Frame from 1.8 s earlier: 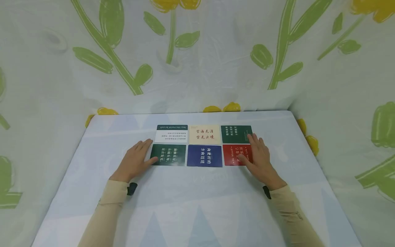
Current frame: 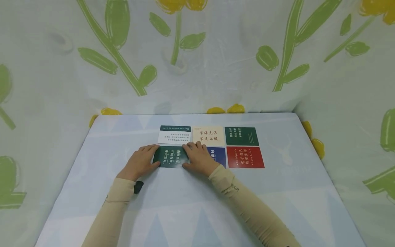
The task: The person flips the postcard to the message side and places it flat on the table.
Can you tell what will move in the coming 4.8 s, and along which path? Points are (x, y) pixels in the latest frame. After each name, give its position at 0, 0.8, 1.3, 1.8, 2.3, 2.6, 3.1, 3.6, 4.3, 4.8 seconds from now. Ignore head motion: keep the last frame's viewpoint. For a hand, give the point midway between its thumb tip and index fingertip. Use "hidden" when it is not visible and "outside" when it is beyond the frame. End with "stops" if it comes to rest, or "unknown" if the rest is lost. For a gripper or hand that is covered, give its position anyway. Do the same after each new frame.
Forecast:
left hand: (157, 155) (157, 154) (156, 153) (151, 152) (150, 153) (149, 156) (150, 156) (151, 157) (154, 162) (155, 164)
right hand: (181, 156) (182, 155) (181, 155) (180, 151) (184, 153) (182, 155) (181, 156) (180, 159) (181, 161) (183, 165)

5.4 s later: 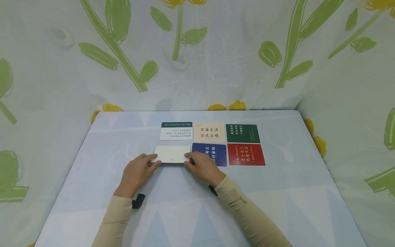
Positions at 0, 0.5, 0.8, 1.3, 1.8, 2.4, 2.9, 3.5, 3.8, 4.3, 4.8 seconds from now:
left hand: (156, 161) (158, 158) (159, 158) (159, 159) (158, 158) (174, 156) (191, 153) (201, 151) (202, 152) (202, 154) (200, 150)
right hand: (183, 160) (185, 158) (184, 159) (184, 160) (189, 159) (213, 153) (225, 153) (225, 154) (220, 153) (215, 153) (216, 155)

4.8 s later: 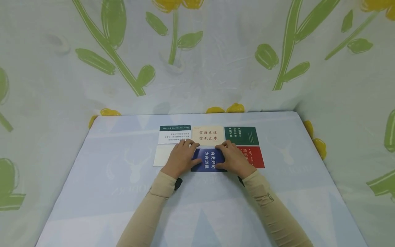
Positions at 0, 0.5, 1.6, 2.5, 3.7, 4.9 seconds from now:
left hand: (199, 153) (192, 152) (193, 161) (195, 156) (196, 169) (195, 168)
right hand: (214, 157) (215, 157) (224, 159) (225, 159) (225, 170) (222, 168)

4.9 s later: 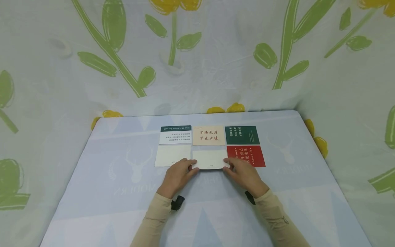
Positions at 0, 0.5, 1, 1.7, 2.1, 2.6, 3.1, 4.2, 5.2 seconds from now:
left hand: (196, 168) (196, 164) (196, 162) (195, 163) (194, 162) (197, 156) (214, 155) (235, 154) (234, 155)
right hand: (223, 168) (222, 164) (222, 162) (221, 163) (220, 163) (234, 160) (259, 165) (269, 164) (268, 160)

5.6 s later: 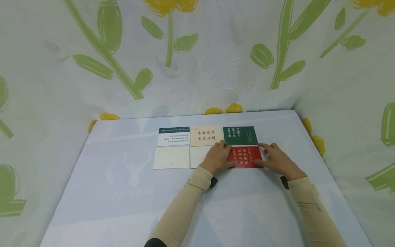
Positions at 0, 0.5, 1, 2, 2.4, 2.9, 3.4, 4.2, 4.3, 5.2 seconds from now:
red postcard with white back: (244, 157) (245, 157) (245, 158) (246, 159) (246, 159) (247, 159) (249, 161) (250, 159) (250, 157) (248, 149)
right hand: (256, 155) (253, 156) (254, 159) (255, 160) (257, 160) (261, 155) (264, 160) (264, 160) (263, 160) (263, 157)

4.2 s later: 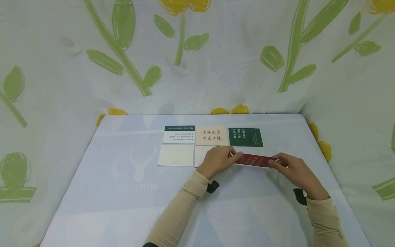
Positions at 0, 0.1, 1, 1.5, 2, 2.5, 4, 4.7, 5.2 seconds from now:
red postcard with white back: (255, 161) (255, 159) (253, 150) (252, 154) (250, 159) stops
left hand: (239, 156) (238, 156) (240, 156) (240, 161) (240, 165) (239, 164) (237, 162) (214, 151) (188, 146)
right hand: (269, 162) (269, 162) (269, 159) (268, 161) (266, 165) (264, 165) (263, 165) (263, 156) (262, 154)

